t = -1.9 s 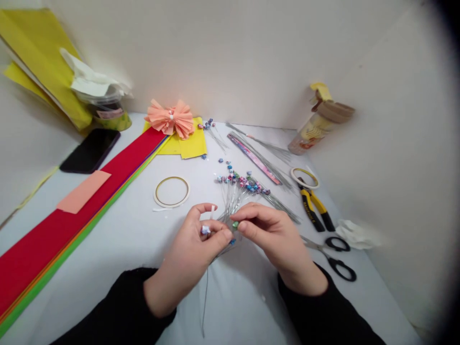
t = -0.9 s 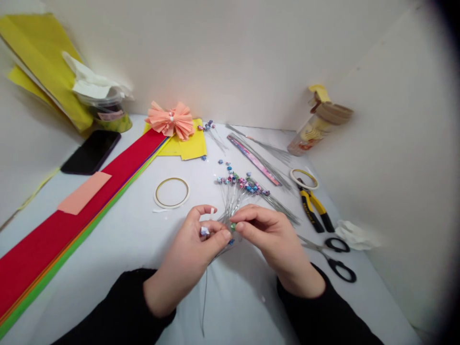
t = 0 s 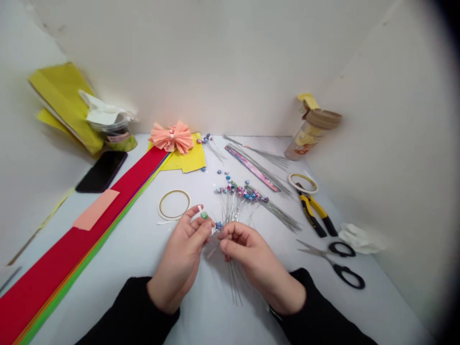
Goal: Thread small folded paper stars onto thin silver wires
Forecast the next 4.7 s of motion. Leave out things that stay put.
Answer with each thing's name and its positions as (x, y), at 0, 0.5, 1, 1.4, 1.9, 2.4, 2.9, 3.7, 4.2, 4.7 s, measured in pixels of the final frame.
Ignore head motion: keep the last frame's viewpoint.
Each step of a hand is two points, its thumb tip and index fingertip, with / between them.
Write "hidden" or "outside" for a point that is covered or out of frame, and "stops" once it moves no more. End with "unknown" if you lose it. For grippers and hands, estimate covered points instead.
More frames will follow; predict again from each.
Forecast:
green paper star on silver wire: (205, 216) (219, 203) (222, 202) (216, 213) (217, 218) stops
blue paper star on silver wire: (219, 226) (235, 214) (236, 215) (229, 216) (222, 217) (217, 205) (221, 215) (215, 216) (205, 228) (211, 226)
lilac paper star on silver wire: (207, 227) (208, 220) (206, 217) (203, 218) (190, 212) (191, 213) (210, 225) (219, 215) (215, 221) (224, 220)
small piece of white tape: (200, 207) (202, 204) (194, 201) (188, 199) (176, 194) (178, 192) (193, 200) (183, 201) (195, 201) (203, 204)
left hand: (213, 218)/(202, 208) (225, 231)/(203, 204) (220, 228)/(194, 202) (218, 225)/(189, 200) (208, 220)/(179, 194) (209, 221)/(181, 193) (223, 233)/(191, 201) (211, 227)/(186, 202) (217, 227)/(195, 202) (226, 232)/(203, 205)
right hand: (218, 242)/(222, 240) (229, 232)/(235, 237) (227, 237)/(228, 234) (227, 231)/(225, 229) (231, 230)/(235, 224) (232, 233)/(231, 223) (226, 237)/(230, 235) (231, 235)/(227, 225) (225, 241)/(221, 241) (225, 234)/(231, 240)

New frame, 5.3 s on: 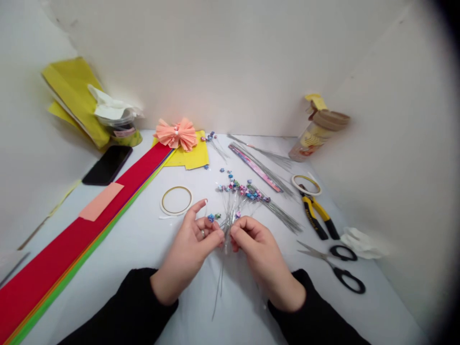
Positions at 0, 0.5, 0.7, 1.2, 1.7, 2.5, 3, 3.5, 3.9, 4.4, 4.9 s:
blue paper star on silver wire: (211, 218) (209, 223) (212, 224) (243, 205) (248, 198) (229, 204) (233, 208) (248, 225) (233, 230) (240, 222) (257, 217)
lilac paper star on silver wire: (236, 216) (233, 220) (235, 224) (256, 212) (271, 208) (250, 207) (239, 206) (237, 212) (223, 221) (211, 219) (216, 216)
small piece of white tape: (206, 201) (206, 201) (209, 203) (208, 202) (214, 204) (215, 205) (216, 206) (218, 208) (208, 202) (204, 203) (207, 205)
left hand: (227, 230)/(207, 203) (230, 235)/(207, 203) (232, 239)/(209, 204) (229, 233)/(208, 202) (231, 235)/(214, 207) (233, 240)/(213, 208) (236, 243)/(213, 209) (235, 240)/(215, 208) (229, 230)/(208, 203) (223, 226)/(205, 204) (205, 214)/(207, 207)
right hand: (229, 228)/(235, 238) (233, 225)/(233, 243) (230, 228)/(234, 239) (247, 216)/(249, 227) (256, 213)/(257, 219) (238, 222)/(241, 229) (236, 223)/(239, 224) (236, 225)/(234, 228) (222, 235)/(229, 239) (232, 227)/(234, 232) (251, 221)/(251, 225)

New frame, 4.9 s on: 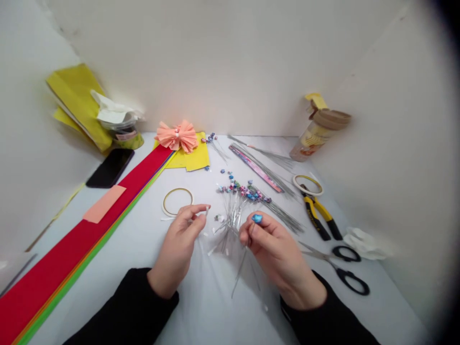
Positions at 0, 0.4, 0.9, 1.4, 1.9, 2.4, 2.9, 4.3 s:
blue paper star on silver wire: (257, 218) (255, 222) (230, 238) (227, 256) (226, 259) (223, 261) (223, 261) (224, 258)
lilac paper star on silver wire: (217, 218) (251, 231) (245, 211) (232, 224) stops
small piece of white tape: (208, 207) (213, 222) (221, 237) (226, 243) (227, 244) (226, 241) hidden (228, 240)
left hand: (205, 216)/(208, 209) (214, 225)/(213, 221) (220, 231)/(206, 200) (223, 239)/(212, 205) (223, 239)/(215, 208) (222, 238)/(217, 215) (222, 238)/(230, 242) (219, 234)/(224, 242)
right hand: (252, 222)/(252, 227) (272, 224)/(268, 224) (249, 237)/(242, 240) (243, 243)/(238, 248) (241, 244)/(237, 251) (240, 245)/(229, 245) stops

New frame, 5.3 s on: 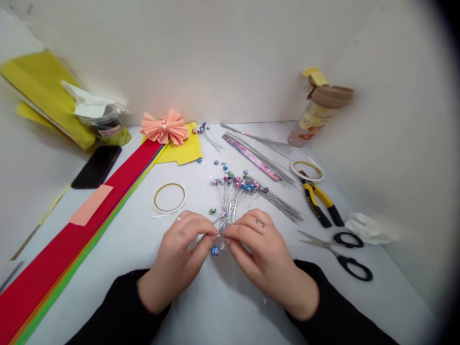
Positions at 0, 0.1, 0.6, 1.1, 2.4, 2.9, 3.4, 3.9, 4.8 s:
blue paper star on silver wire: (215, 250) (214, 251) (214, 256) (215, 259) (218, 258) (221, 259) (217, 255) stops
left hand: (212, 232)/(217, 237) (213, 233)/(218, 239) (211, 238)/(214, 238) (213, 240)/(216, 241) (213, 241)/(217, 241) (216, 242)/(221, 244) (213, 238)/(209, 228) (214, 234)/(200, 223) (214, 234)/(208, 225)
right hand: (230, 238)/(221, 238) (229, 239)/(220, 238) (227, 245)/(224, 250) (227, 244)/(225, 250) (231, 243)/(226, 252) (235, 243)/(220, 246) (227, 249)/(226, 260) (228, 246)/(223, 258) (233, 239)/(231, 242)

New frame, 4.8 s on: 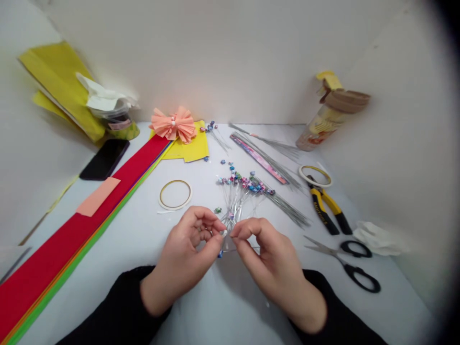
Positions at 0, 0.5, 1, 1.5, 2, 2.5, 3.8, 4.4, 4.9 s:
blue paper star on silver wire: (221, 254) (221, 256) (224, 263) (228, 260) (228, 256) (214, 263) hidden hidden (212, 258)
lilac paper star on silver wire: (230, 217) (231, 218) (232, 219) (233, 220) (225, 222) hidden (225, 220) stops
small piece of white tape: (225, 233) (226, 239) (227, 243) (228, 246) (212, 202) (220, 220) (220, 217) (220, 217) (219, 212)
left hand: (220, 233)/(215, 223) (218, 232)/(218, 225) (218, 238)/(219, 226) (221, 240)/(208, 227) (210, 220)/(186, 191) (217, 233)/(196, 196) (214, 241)/(199, 199) (218, 237)/(191, 192) (214, 226)/(184, 187)
right hand: (240, 239)/(238, 241) (241, 239)/(236, 240) (237, 240)/(232, 240) (238, 241)/(239, 253) (245, 237)/(240, 239) (236, 246)/(248, 237) (236, 246)/(236, 250) stops

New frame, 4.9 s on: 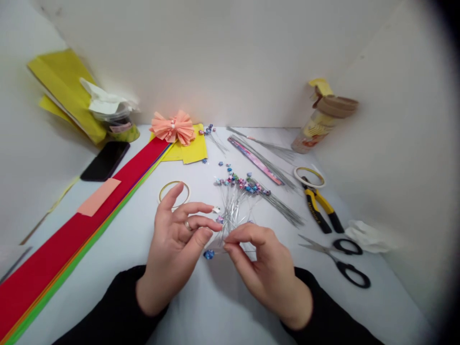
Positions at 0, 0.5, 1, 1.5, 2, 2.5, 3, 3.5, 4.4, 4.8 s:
blue paper star on silver wire: (209, 254) (210, 254) (211, 255) (212, 256) (227, 238) (239, 223) (250, 211) (273, 200) (223, 242) (226, 239)
lilac paper star on silver wire: (219, 219) (219, 219) (221, 218) (223, 218) (220, 219) (218, 220) (252, 225) (259, 220) (221, 224) (222, 221)
small piece of white tape: (216, 210) (221, 217) (219, 211) (217, 209) (218, 208) (217, 206) (209, 192) hidden hidden hidden
left hand: (212, 223)/(183, 186) (215, 234)/(190, 190) (219, 237)/(191, 188) (217, 235)/(187, 185) (217, 234)/(185, 184) (216, 234)/(188, 185) (205, 211)/(191, 178) (250, 224)/(258, 184) (228, 228)/(203, 179) (226, 218)/(198, 180)
right hand: (231, 246)/(230, 244) (229, 247)/(228, 245) (231, 246)/(229, 246) (232, 245)/(231, 245) (230, 242)/(230, 241) (229, 243)/(226, 241) (272, 211)/(284, 205) (290, 197)/(307, 188) (243, 236)/(237, 235) (245, 236)/(240, 233)

